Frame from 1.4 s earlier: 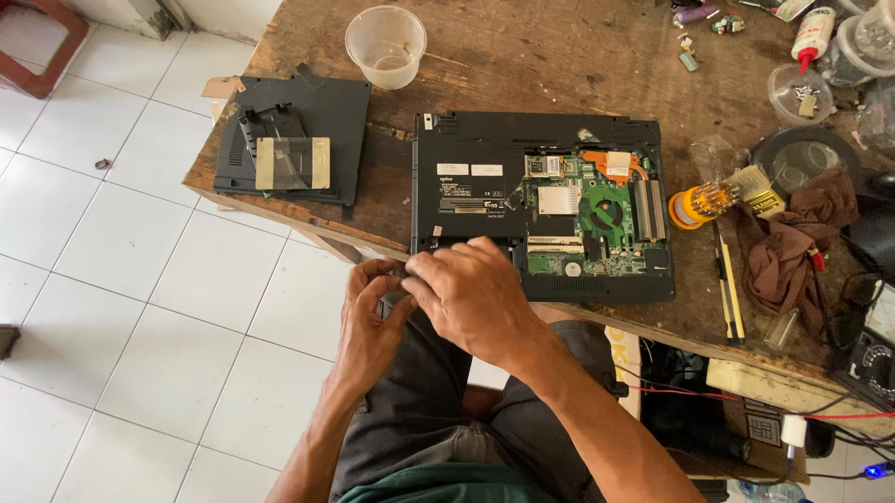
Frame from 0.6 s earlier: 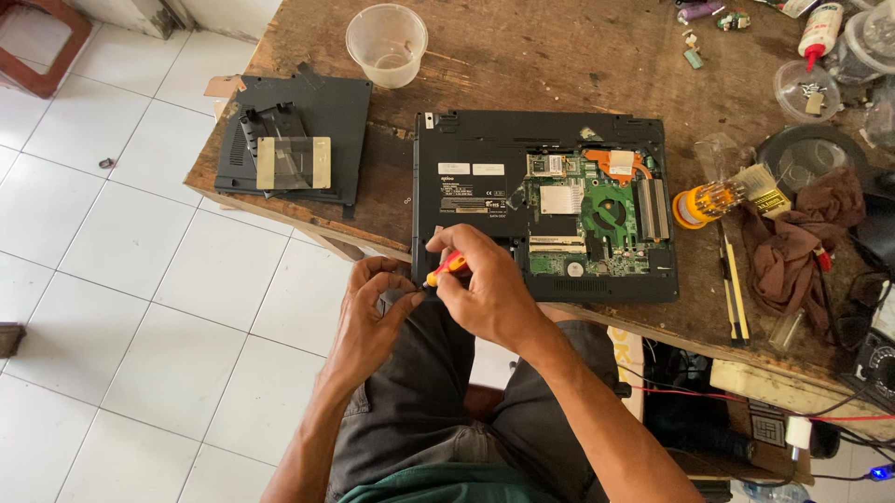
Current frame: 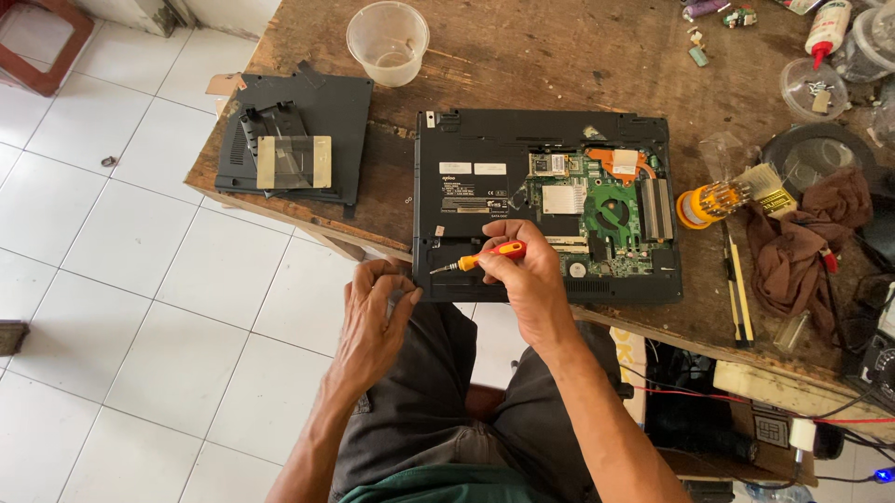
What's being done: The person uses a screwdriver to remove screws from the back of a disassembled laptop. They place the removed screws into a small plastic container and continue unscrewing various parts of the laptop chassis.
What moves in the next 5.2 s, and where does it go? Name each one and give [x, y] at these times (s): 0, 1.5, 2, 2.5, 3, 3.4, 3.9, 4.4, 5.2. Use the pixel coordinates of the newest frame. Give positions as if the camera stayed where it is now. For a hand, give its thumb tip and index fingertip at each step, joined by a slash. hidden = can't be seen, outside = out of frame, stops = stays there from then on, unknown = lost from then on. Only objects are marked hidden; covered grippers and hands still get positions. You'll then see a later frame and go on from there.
red and yellow screwdriver: [484, 257] hidden hidden [435, 285] [496, 260] [552, 262] [642, 287] [666, 307] [635, 288]
left hand: [420, 293]/[410, 293] [416, 304]/[412, 297] [416, 299]/[410, 292] [419, 298]/[412, 290] [420, 291]/[413, 291] [385, 237]/[386, 244] [366, 43]/[365, 22] [479, 171]/[480, 137] [552, 307]/[571, 260]
right hand: [481, 257]/[487, 231] [403, 306]/[402, 297] [410, 293]/[422, 278] [431, 287]/[420, 269] [495, 267]/[499, 239] [549, 265]/[564, 239] [643, 289]/[657, 271] [672, 300]/[681, 298] [624, 290]/[628, 274]

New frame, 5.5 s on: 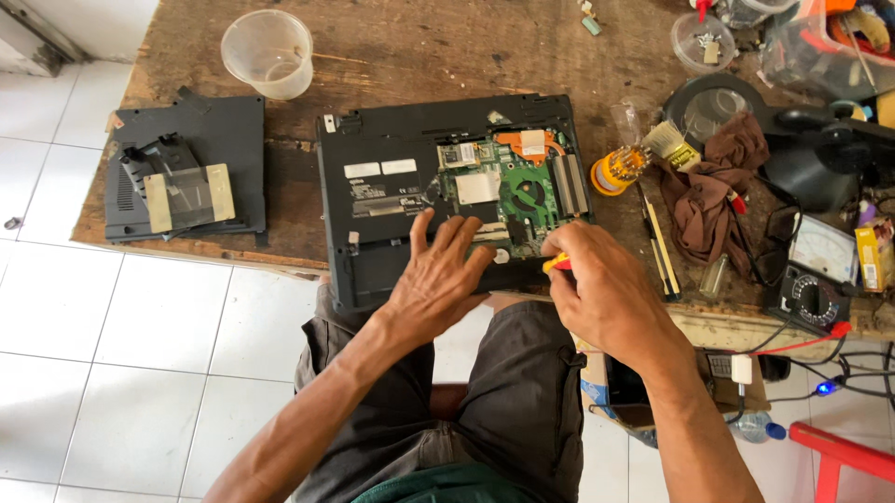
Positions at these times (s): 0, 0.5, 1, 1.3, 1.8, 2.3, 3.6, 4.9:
red and yellow screwdriver: [557, 263] [535, 256] [525, 246] [520, 252] [524, 251] [529, 250] [530, 243] [537, 244]
black laptop with exposed motherboard: [454, 201] [444, 180] [443, 171] stops
left hand: [478, 302]/[487, 257] [457, 286]/[468, 240] [507, 261]/[510, 249] [506, 266]/[503, 258] [509, 262]/[508, 256] [510, 259]/[509, 259] [498, 251]/[507, 238] [498, 246]/[508, 234]
right hand: [551, 274]/[551, 252] [519, 267]/[522, 250] [502, 243]/[510, 229] [506, 262]/[508, 236] [501, 265]/[508, 225] [504, 257]/[513, 225] [509, 248]/[513, 216] [521, 248]/[521, 218]

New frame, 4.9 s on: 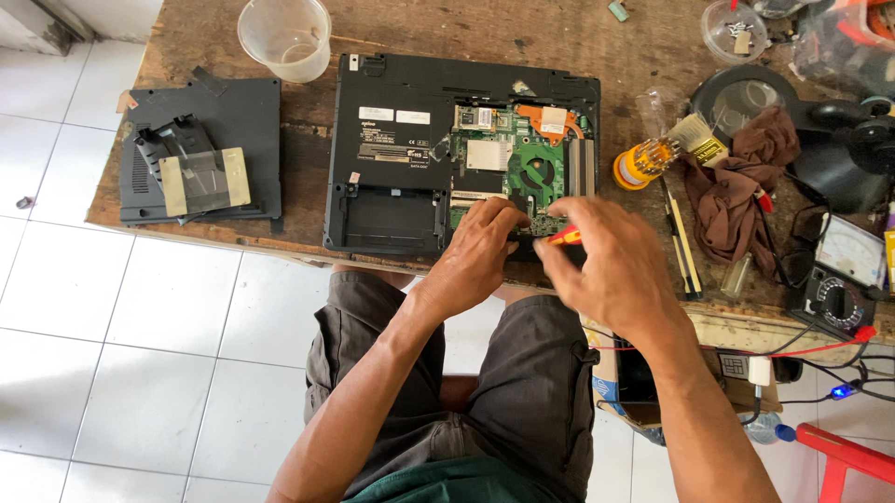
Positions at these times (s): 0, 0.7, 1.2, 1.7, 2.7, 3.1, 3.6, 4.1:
left hand: [518, 238]/[528, 226] [517, 242]/[528, 226] [520, 247]/[529, 228] [520, 258]/[528, 229] stops
right hand: [544, 241]/[545, 210] [559, 241]/[557, 214] [555, 243]/[551, 216] [553, 247]/[548, 220] [540, 257]/[537, 227] [546, 256]/[544, 220] [539, 236]/[551, 208] [555, 238]/[556, 209]

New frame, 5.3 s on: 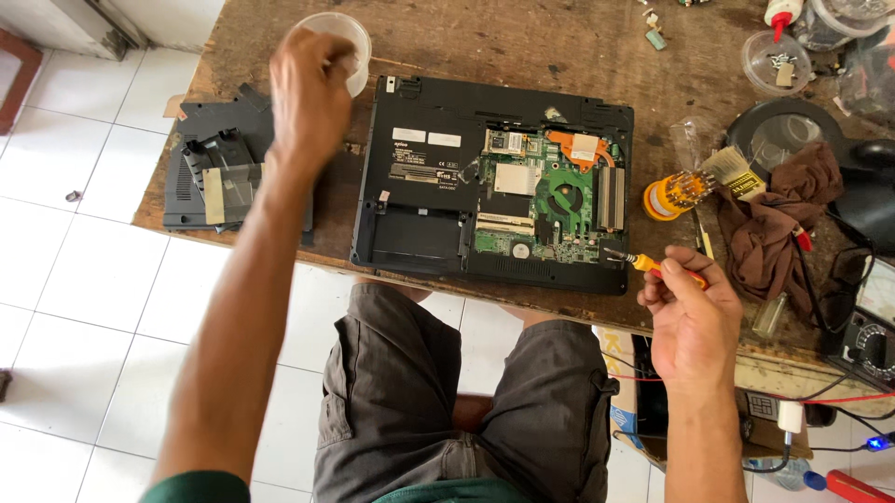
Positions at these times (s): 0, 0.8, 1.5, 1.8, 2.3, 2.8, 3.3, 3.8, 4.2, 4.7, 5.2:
red and yellow screwdriver: [654, 267] [678, 299] [660, 279] [663, 284] [662, 275] [659, 277] [668, 281] [679, 285] [672, 284] stops
left hand: [343, 59]/[352, 52] [520, 208]/[530, 178] [575, 261]/[570, 223] [577, 261]/[571, 223] [576, 262]/[572, 224] [611, 290]/[618, 254] [618, 295]/[621, 277] stops
right hand: [663, 267]/[671, 255] [674, 291]/[686, 285] [639, 264]/[659, 269] [643, 285]/[654, 256] [652, 276]/[656, 244] [646, 283]/[652, 251] [651, 290]/[657, 259] [644, 275]/[657, 259] [642, 284]/[661, 255] [641, 272]/[665, 252] [668, 291]/[666, 262]

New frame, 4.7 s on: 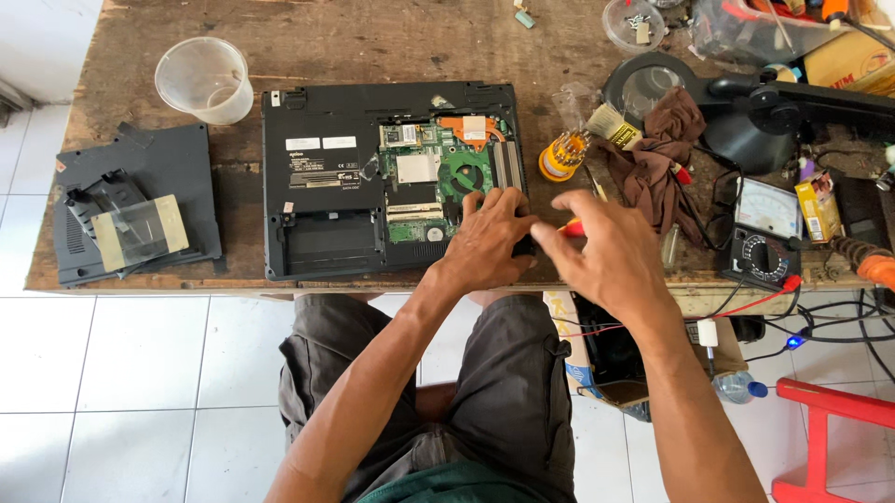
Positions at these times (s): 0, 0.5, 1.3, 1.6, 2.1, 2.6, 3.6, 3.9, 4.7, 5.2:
red and yellow screwdriver: [569, 231] [564, 232] [587, 239] [578, 243] [567, 243] [566, 248] [543, 247] [550, 245] [569, 240] [619, 244]
right hand: [535, 227]/[554, 206] [564, 240]/[555, 214] [585, 241]/[581, 215] [571, 244]/[570, 220] [561, 243]/[559, 226] [561, 246]/[561, 236] [536, 254]/[539, 235] [531, 231]/[538, 226] [545, 233]/[549, 215] [628, 239]/[630, 231]

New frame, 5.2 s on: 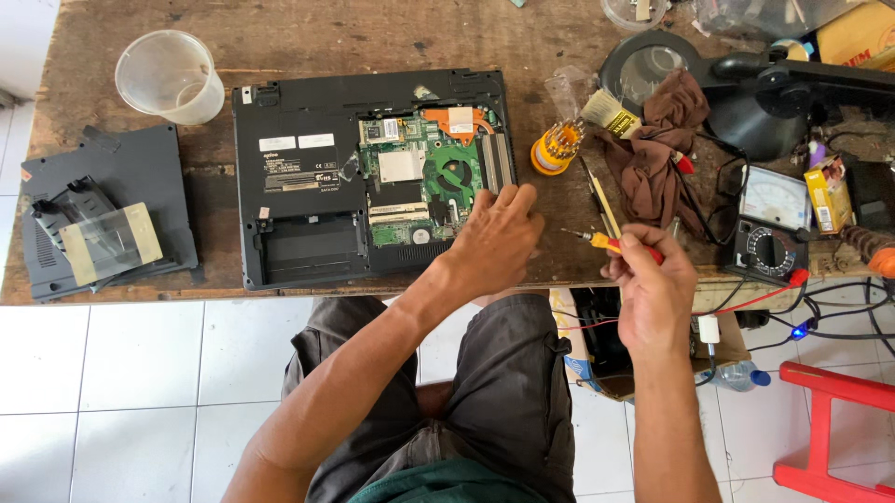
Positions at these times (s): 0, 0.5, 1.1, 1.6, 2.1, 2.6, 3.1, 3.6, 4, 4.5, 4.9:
red and yellow screwdriver: [615, 245] [597, 249] [594, 257] [599, 261] [622, 235] [592, 188] [589, 154] [605, 166] [576, 194] [549, 179] [533, 177]
yellow screwdriver bit holder: [555, 148] [555, 148] [555, 148] [555, 148] [555, 148] [555, 148] [592, 131] [600, 127] stops
left hand: [531, 255]/[523, 237] [523, 247]/[524, 236] [515, 255]/[521, 246] [504, 244]/[510, 240] [277, 81]/[268, 68] [177, 98]/[173, 82] [176, 95]/[171, 82] [393, 120]/[380, 73] [533, 224]/[505, 158] [530, 226]/[505, 157] [524, 217]/[514, 166]
right hand: [625, 239]/[627, 230] [616, 243]/[616, 240] [602, 249]/[607, 243] [607, 253]/[614, 247] [628, 242]/[633, 243] [563, 185]/[597, 157] [566, 141]/[605, 144] [586, 163]/[615, 150] [564, 195]/[571, 184] [532, 179]/[545, 179] [527, 188]/[524, 171]

